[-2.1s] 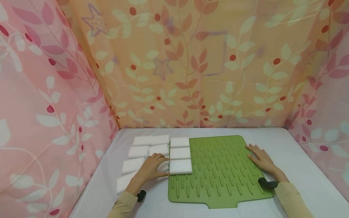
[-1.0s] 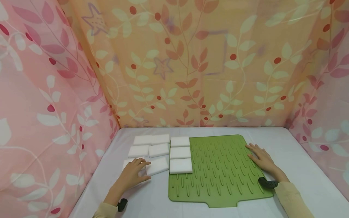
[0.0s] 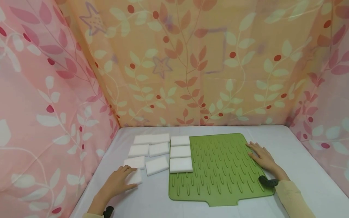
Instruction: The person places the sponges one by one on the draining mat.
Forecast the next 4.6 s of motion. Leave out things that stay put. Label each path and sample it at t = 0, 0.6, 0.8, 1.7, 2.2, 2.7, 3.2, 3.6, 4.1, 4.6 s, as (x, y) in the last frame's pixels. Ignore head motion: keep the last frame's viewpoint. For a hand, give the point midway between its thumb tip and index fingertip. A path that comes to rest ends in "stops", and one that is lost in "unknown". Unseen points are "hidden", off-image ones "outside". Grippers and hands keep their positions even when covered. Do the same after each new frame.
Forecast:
white rectangular sponge: (131, 179) (130, 179) (130, 180) (132, 178) (137, 177) (145, 175) (152, 177) (156, 177) (164, 178) (171, 180)
left hand: (136, 179) (130, 181) (129, 182) (131, 181) (135, 180) (144, 177) (152, 178) (155, 179) (162, 181) (170, 183)

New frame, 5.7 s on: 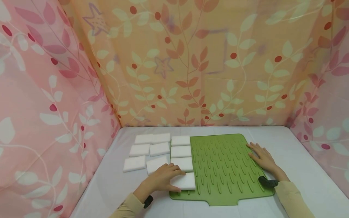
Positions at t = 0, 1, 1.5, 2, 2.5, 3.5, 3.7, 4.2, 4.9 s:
white rectangular sponge: (157, 164) (157, 164) (157, 164) (157, 164) (157, 164) (157, 164) (157, 164) (157, 160) (165, 152)
left hand: (183, 184) (178, 182) (168, 177) (158, 173) (154, 171) (152, 169) (152, 167) (152, 163) (161, 156)

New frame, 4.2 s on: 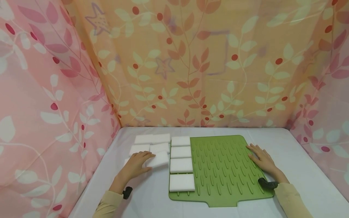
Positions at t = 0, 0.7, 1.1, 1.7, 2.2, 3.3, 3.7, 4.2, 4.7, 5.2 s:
white rectangular sponge: (157, 160) (165, 153) (171, 151) (178, 147) (184, 146) (197, 142) (199, 141) stops
left hand: (152, 163) (161, 156) (166, 154) (173, 151) (180, 149) (192, 144) (195, 143) (197, 142) stops

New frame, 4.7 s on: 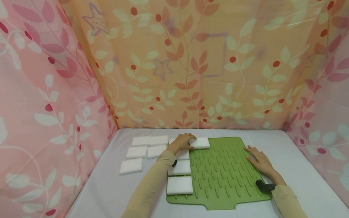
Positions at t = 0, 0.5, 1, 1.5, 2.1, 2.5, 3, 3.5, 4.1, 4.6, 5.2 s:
left hand: (195, 145) (196, 145) (195, 143) (191, 141) (184, 142) (179, 145) (175, 148) (171, 152) (164, 155) (157, 157) (148, 159)

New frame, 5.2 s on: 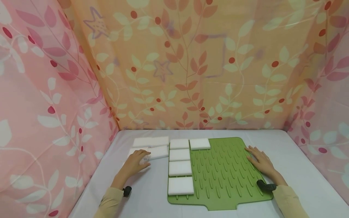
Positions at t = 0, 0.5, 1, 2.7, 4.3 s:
white rectangular sponge: (132, 167) (132, 167) (133, 166) (141, 163) (159, 153)
left hand: (149, 160) (142, 163) (137, 167) (141, 165) (160, 156)

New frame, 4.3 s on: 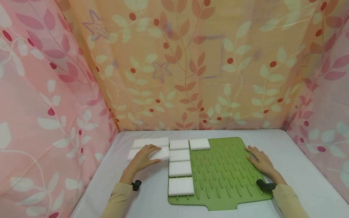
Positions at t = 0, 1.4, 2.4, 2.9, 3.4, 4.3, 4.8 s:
white rectangular sponge: (159, 154) (179, 153) (191, 151) (196, 152) (199, 153) (202, 154) (202, 155)
left hand: (160, 156) (179, 154) (192, 153) (196, 153) (201, 154) (204, 155) (204, 156)

